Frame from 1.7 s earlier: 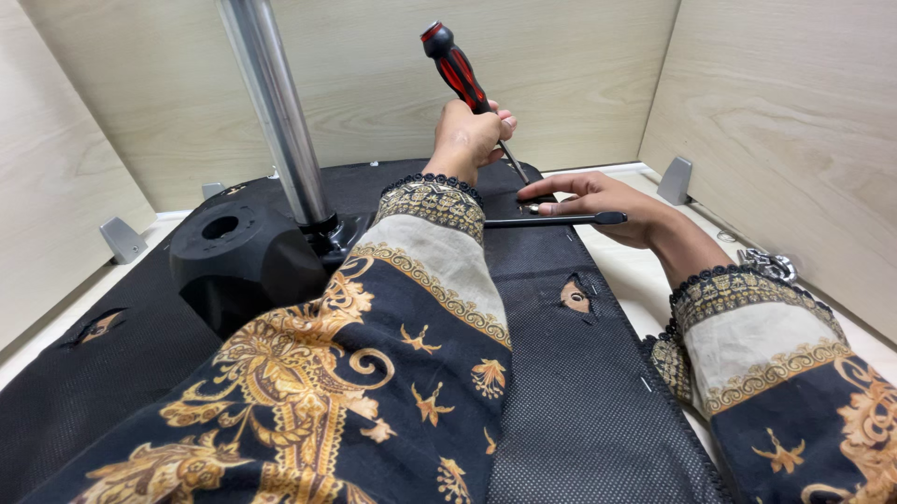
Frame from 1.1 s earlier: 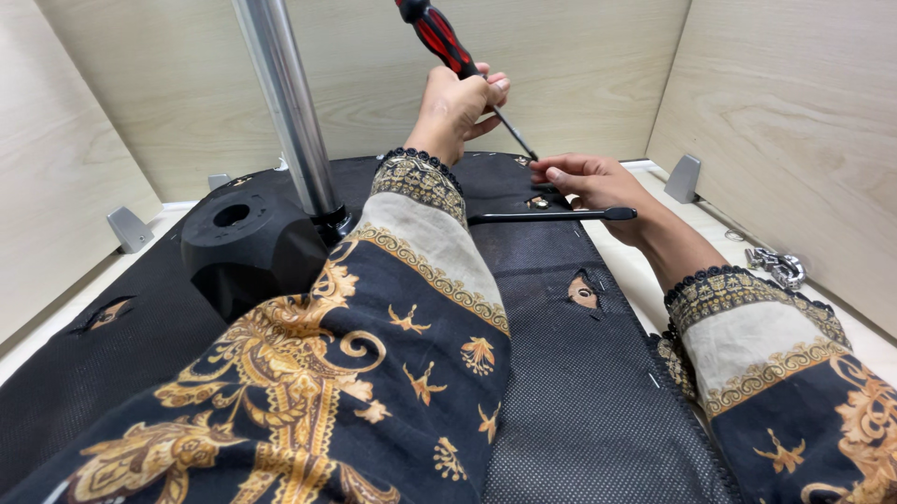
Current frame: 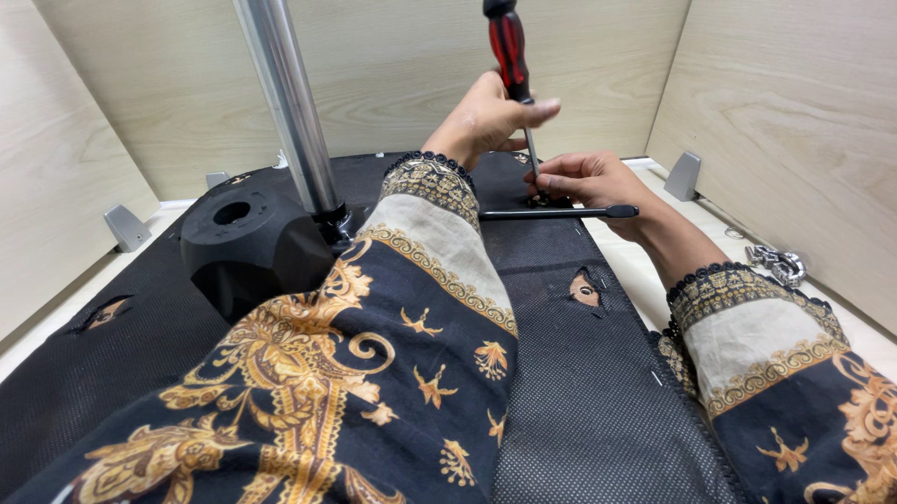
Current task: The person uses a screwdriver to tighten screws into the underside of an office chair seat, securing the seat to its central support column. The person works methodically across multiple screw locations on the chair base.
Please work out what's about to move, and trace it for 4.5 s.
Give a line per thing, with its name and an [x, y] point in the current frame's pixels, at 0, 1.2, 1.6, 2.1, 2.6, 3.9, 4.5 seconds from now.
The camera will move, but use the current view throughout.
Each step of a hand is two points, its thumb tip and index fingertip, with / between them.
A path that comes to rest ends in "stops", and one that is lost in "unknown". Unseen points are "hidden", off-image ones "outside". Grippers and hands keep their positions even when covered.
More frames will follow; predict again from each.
red and black screwdriver: [520, 90] [525, 88] [532, 89] [521, 84] [529, 85] [544, 84] [541, 84]
left hand: [557, 109]/[533, 96] [552, 73]/[542, 64] [548, 80]/[522, 54] [562, 72]/[527, 65] [555, 73]/[521, 61] [564, 90]/[543, 54] [563, 85]/[543, 58]
right hand: [542, 179]/[530, 179] [527, 187]/[543, 178] [542, 172]/[532, 168] [540, 173]/[524, 160] [531, 182]/[546, 173] [547, 177]/[533, 174] [535, 193]/[542, 186]

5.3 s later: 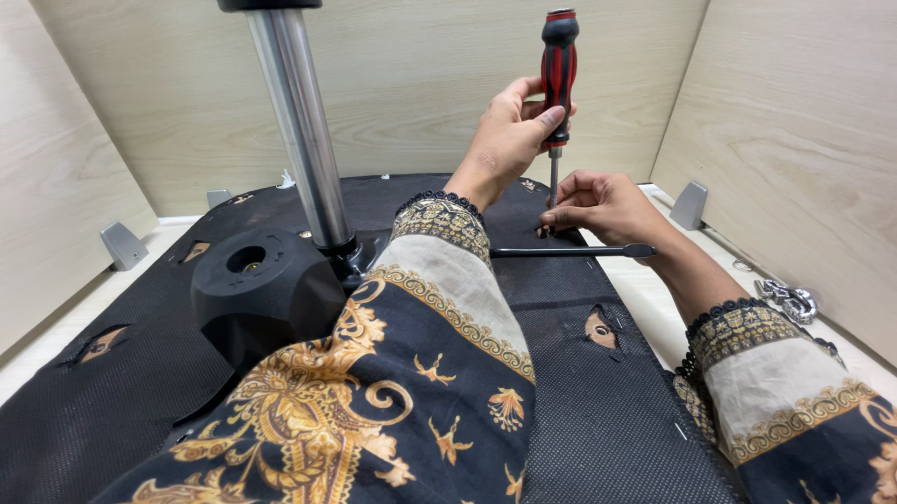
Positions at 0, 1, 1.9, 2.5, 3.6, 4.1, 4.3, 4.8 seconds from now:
red and black screwdriver: [556, 115] [552, 114] [549, 110] [551, 111] [546, 118] [559, 114] [585, 114] [573, 110]
small metal screw: [548, 230] [556, 228] [555, 227] [557, 227] [556, 229] [567, 229] [562, 226] [557, 228]
left hand: [565, 107]/[561, 79] [564, 100]/[562, 93] [589, 47]/[547, 61] [592, 65]/[549, 71] [570, 17]/outside [580, 30]/[570, 19] [626, 30]/[610, 21] [600, 48]/[589, 40]
right hand: [551, 214]/[553, 205] [554, 195]/[541, 192] [550, 200]/[549, 197] [557, 206]/[547, 201] [548, 210]/[550, 205] [566, 197]/[549, 192] [565, 197]/[559, 194] [558, 196]/[559, 191]

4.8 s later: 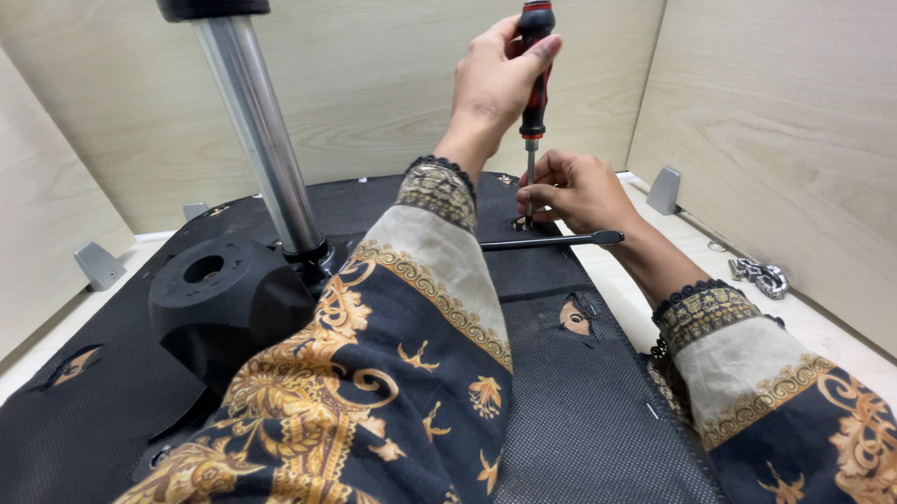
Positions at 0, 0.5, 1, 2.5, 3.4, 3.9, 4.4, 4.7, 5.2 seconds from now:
red and black screwdriver: [533, 106] [521, 106] [517, 113] [518, 113] [523, 108] [522, 98] [564, 93] [527, 96] [503, 80]
small metal screw: hidden hidden hidden hidden hidden hidden [633, 213] [623, 226] [590, 239]
left hand: [552, 45]/[543, 37] [552, 65]/[509, 28] [529, 60]/[513, 57] [524, 89]/[515, 65] [542, 119]/[537, 97] [539, 100]/[529, 87] [590, 105]/[576, 100] [556, 100]/[539, 105] [537, 71]/[510, 72]
right hand: [525, 191]/[526, 187] [517, 200]/[523, 189] [519, 208]/[512, 198] [517, 206]/[521, 201] [523, 207]/[524, 202] [553, 178]/[542, 181] [632, 223]/[633, 208] [629, 226]/[628, 222] [597, 243]/[595, 231]

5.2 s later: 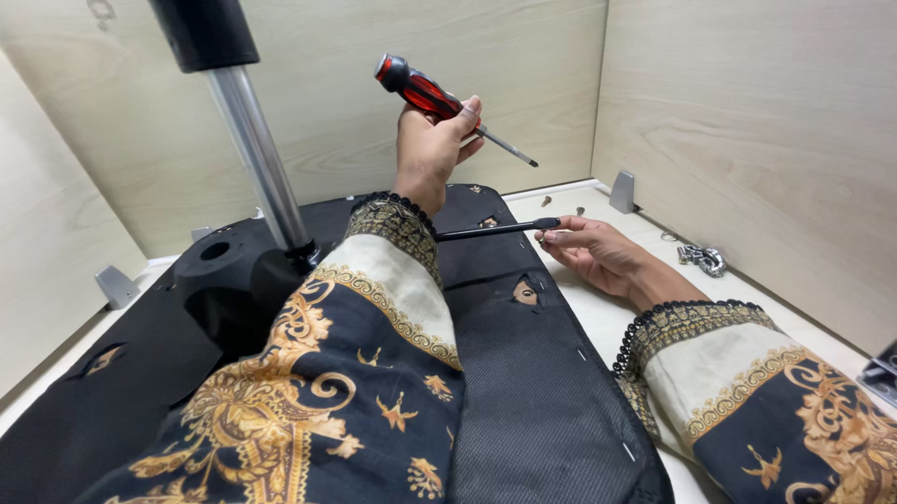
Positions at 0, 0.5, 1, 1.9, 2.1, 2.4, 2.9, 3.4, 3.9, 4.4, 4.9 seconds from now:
red and black screwdriver: [451, 111] [420, 162] [375, 200] [389, 244] [384, 250] [378, 254] [384, 238] [432, 184] [467, 166] [494, 159] [467, 167]
small metal screw: [541, 237] [536, 248] [509, 250] [495, 286] [492, 289] [487, 291] [495, 290] [502, 292] [506, 293] [506, 307] [503, 307]
left hand: [475, 103]/[457, 104] [448, 152]/[421, 151] [408, 193]/[376, 178] [426, 247]/[379, 218] [422, 251]/[377, 220] [414, 256]/[358, 225] [417, 238]/[351, 213] [467, 176]/[420, 127] [479, 165]/[474, 140] [499, 168]/[490, 135] [486, 173]/[466, 148]
right hand: [546, 239]/[545, 230] [549, 242]/[540, 231] [517, 255]/[510, 237] [507, 286]/[498, 271] [504, 292]/[497, 278] [500, 291]/[496, 269] [501, 297]/[494, 276] [506, 296]/[502, 276] [509, 273]/[493, 273] [501, 286]/[498, 287] [506, 262]/[485, 247]

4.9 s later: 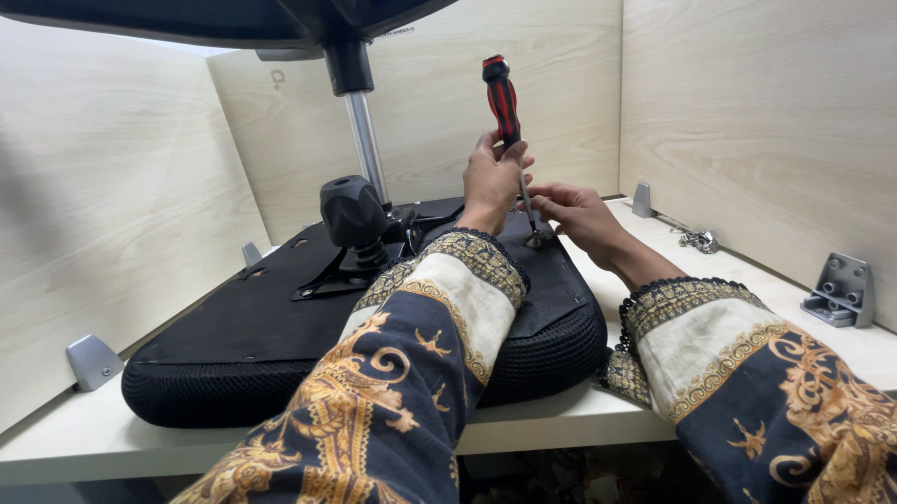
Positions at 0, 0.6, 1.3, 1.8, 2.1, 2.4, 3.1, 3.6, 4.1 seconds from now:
red and black screwdriver: [512, 140] [520, 140] [515, 142] [502, 147] [504, 145] [523, 140] [524, 142] [516, 141] [496, 151]
left hand: [523, 141]/[512, 131] [524, 154]/[507, 138] [534, 158]/[508, 139] [524, 169]/[507, 152] [527, 175]/[484, 147] [537, 167]/[530, 146] [524, 172]/[524, 155] [523, 177]/[522, 172] [529, 178]/[504, 167]
right hand: [536, 201]/[523, 196] [524, 208]/[529, 201] [520, 213]/[529, 207] [525, 209]/[522, 207] [527, 205]/[518, 204] [526, 214]/[523, 213] [526, 211]/[525, 208] [525, 204]/[508, 199] [519, 202]/[518, 206]

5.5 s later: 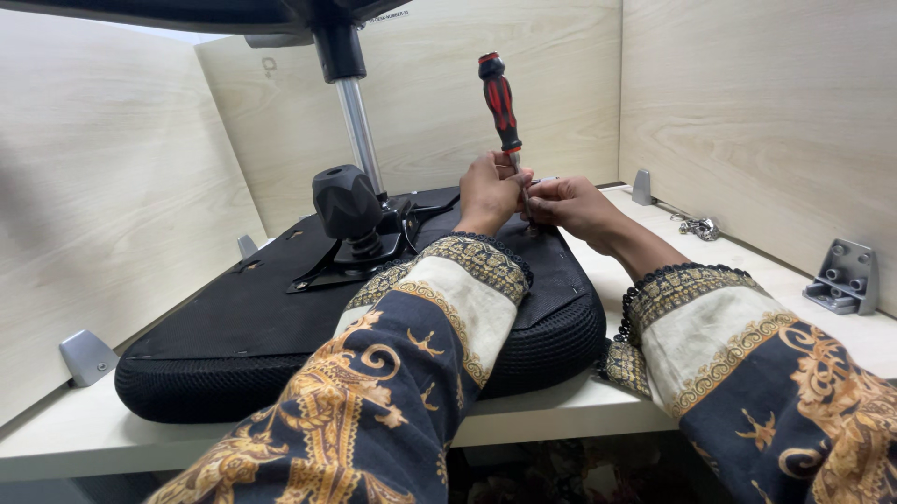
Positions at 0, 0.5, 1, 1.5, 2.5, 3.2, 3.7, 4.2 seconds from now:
left hand: [527, 172]/[514, 164] [531, 171]/[510, 159] [519, 171]/[505, 152] [532, 164]/[513, 164] [525, 158]/[513, 160] [522, 154]/[507, 154] [516, 161]/[509, 155] [517, 164]/[509, 158]

